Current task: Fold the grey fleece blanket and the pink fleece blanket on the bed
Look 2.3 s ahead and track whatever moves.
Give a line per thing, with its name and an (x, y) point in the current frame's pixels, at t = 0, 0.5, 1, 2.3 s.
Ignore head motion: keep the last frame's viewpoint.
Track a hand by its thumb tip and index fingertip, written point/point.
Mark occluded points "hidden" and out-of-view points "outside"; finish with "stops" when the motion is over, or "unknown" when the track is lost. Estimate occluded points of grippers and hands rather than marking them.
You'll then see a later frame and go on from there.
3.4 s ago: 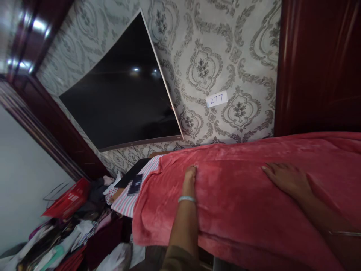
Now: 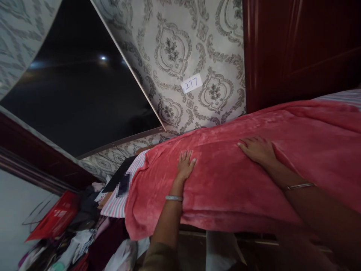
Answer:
left hand: (195, 159)/(191, 152) (200, 164)/(196, 154) (211, 199)/(209, 181) (197, 214)/(202, 196)
right hand: (238, 143)/(239, 142) (240, 148)/(239, 142) (284, 189)/(267, 173) (309, 226)/(295, 195)

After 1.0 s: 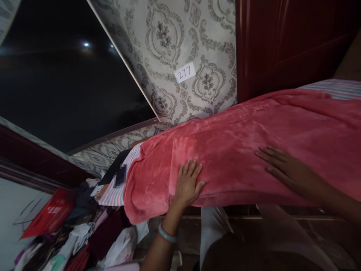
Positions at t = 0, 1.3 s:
left hand: (204, 181)/(202, 166) (192, 196)/(197, 180)
right hand: (267, 167)/(253, 155) (285, 196)/(275, 170)

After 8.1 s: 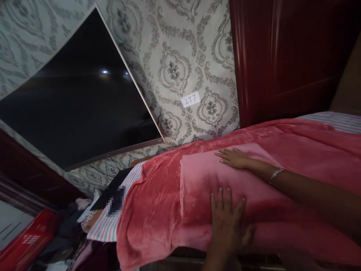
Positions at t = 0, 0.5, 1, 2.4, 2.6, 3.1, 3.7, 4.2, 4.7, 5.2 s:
left hand: (248, 232)/(244, 199) (225, 192)/(228, 180) (210, 173)/(210, 162) (224, 194)/(220, 179) (289, 231)/(282, 199) (282, 231)/(289, 202) (278, 227)/(289, 202) (247, 206)/(253, 193) (246, 226)/(248, 200) (248, 230)/(248, 203)
right hand: (218, 162)/(214, 156) (218, 215)/(201, 201) (218, 223)/(202, 200) (236, 189)/(223, 184) (246, 178)/(231, 170) (234, 157)/(227, 150) (232, 164)/(225, 155) (230, 190)/(217, 177) (224, 182)/(212, 174) (213, 161)/(209, 154)

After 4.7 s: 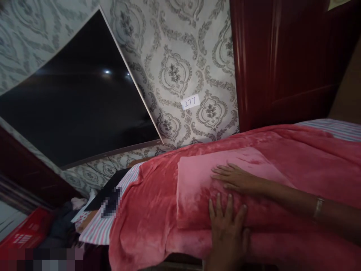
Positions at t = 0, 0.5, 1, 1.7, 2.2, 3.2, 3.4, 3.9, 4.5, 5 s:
left hand: (243, 232)/(246, 206) (245, 237)/(246, 208) (249, 233)/(246, 207) (225, 232)/(216, 210) (226, 230)/(216, 211) (254, 238)/(244, 207) (257, 239)/(243, 208) (260, 237)/(243, 206) (247, 225)/(241, 204) (264, 176)/(265, 165)
right hand: (222, 186)/(210, 177) (212, 164)/(208, 157) (210, 165)/(206, 158) (191, 187)/(182, 178) (190, 168)/(185, 163) (218, 189)/(207, 178) (213, 175)/(206, 167) (211, 159)/(208, 155) (255, 210)/(240, 191) (254, 209)/(243, 190)

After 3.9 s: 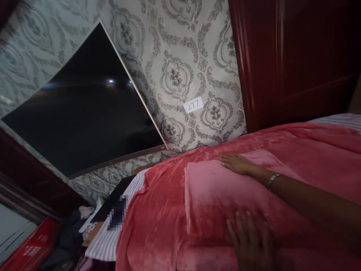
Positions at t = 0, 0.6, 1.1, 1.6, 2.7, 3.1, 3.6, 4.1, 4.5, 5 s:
left hand: (287, 256)/(263, 219) (270, 241)/(261, 217) (284, 183)/(284, 169) (264, 153)/(258, 149) (257, 156)/(249, 150) (219, 181)/(211, 169) (211, 205)/(201, 188) (210, 205)/(202, 188) (232, 217)/(217, 192) (229, 217)/(217, 193)
right hand: (221, 164)/(217, 159) (277, 222)/(257, 200) (276, 221)/(261, 200) (277, 222)/(265, 197) (279, 220)/(261, 199) (283, 221)/(263, 200) (279, 190)/(270, 174) unknown

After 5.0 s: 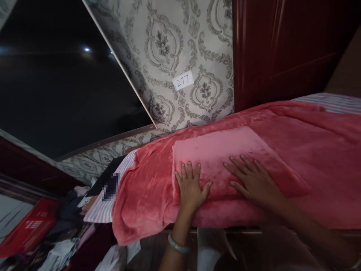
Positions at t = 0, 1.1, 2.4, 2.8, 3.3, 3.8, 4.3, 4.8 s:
left hand: (207, 183)/(199, 165) (208, 165)/(198, 151) (210, 164)/(201, 152) (193, 166)/(187, 156) (198, 163)/(191, 154) unknown
right hand: (231, 180)/(224, 164) (232, 150)/(230, 139) (225, 159)/(224, 148) (226, 159)/(225, 148) (226, 158)/(224, 148) (227, 158)/(225, 147) (206, 148)/(200, 147) (198, 153)/(197, 152)

